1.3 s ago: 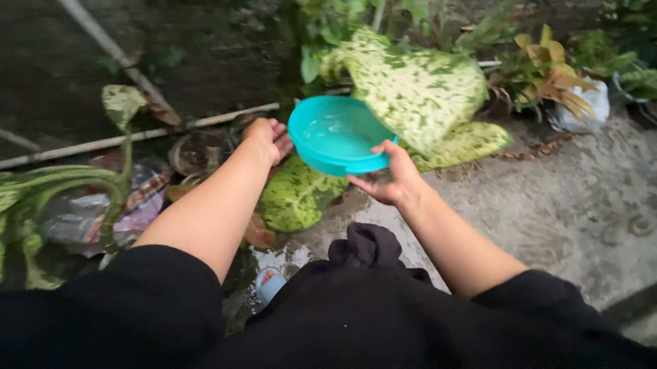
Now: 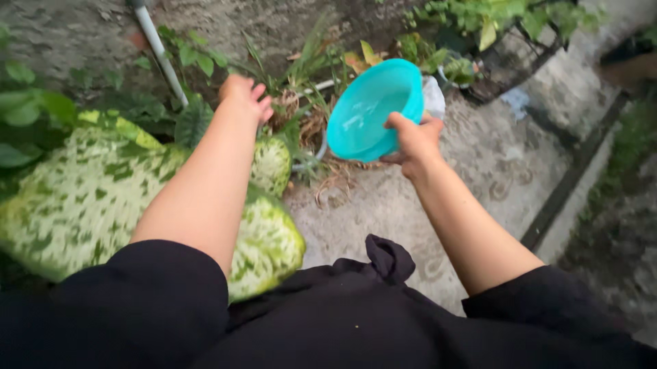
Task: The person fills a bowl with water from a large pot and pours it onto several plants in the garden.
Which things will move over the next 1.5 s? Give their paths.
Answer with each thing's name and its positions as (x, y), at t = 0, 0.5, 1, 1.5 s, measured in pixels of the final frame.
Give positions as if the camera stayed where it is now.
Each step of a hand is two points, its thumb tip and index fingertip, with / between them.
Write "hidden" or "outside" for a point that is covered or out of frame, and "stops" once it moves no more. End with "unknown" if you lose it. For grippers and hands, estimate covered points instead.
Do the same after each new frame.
turquoise plastic bowl: (376, 110) (239, 15) (325, 44) (261, 25)
large variegated plant leaf: (97, 200) (97, 200) (140, 210) (170, 206)
left hand: (244, 79)/(253, 78) (176, 89)/(187, 88) (131, 122)/(130, 122) (154, 151)/(146, 151)
right hand: (389, 119)/(414, 117) (272, 20)/(279, 15) (334, 41)/(341, 37) (275, 28)/outside

